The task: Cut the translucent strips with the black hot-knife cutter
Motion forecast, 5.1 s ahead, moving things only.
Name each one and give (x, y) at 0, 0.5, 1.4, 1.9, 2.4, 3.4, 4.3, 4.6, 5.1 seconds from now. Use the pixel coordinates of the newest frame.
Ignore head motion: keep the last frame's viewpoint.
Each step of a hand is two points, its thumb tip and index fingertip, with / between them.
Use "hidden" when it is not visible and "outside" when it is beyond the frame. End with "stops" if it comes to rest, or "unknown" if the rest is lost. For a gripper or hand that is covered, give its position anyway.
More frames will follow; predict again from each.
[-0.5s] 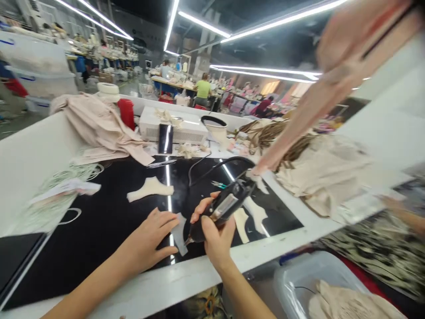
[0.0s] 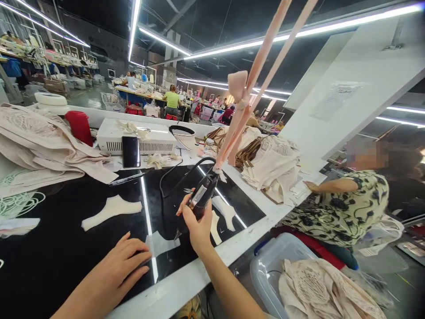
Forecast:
black hot-knife cutter: (200, 198) (197, 205) (204, 208) (200, 212) (199, 219) (215, 206) (215, 200) (206, 175) (206, 175)
translucent strip piece: (160, 244) (157, 248) (159, 254) (158, 255) (158, 261) (163, 261) (160, 263) (154, 261) (148, 265)
left hand: (144, 270)/(154, 255) (148, 274)/(157, 264) (149, 281)/(161, 262) (149, 286)/(161, 263) (150, 298)/(160, 269) (158, 295)/(168, 262) (149, 260)/(155, 248) (146, 257)/(144, 263) (142, 247)/(139, 258)
right hand: (182, 205)/(188, 200) (169, 217)/(180, 200) (173, 220)/(183, 204) (169, 228)/(179, 211) (165, 239)/(174, 218) (187, 214)/(197, 201) (191, 210)/(202, 198) (210, 216)/(225, 204) (144, 252)/(142, 247)

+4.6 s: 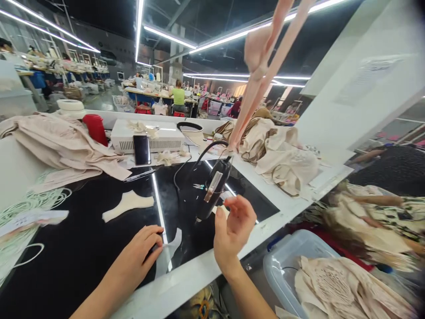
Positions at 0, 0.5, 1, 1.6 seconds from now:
translucent strip piece: (167, 251) (162, 253) (148, 265) (148, 265)
left hand: (160, 246)/(159, 252) (156, 237)/(154, 247) (154, 234)/(150, 222) (134, 215)/(130, 205)
right hand: (219, 209)/(234, 197) (158, 241)/(156, 237) (158, 230)/(156, 233) (147, 216)/(145, 219)

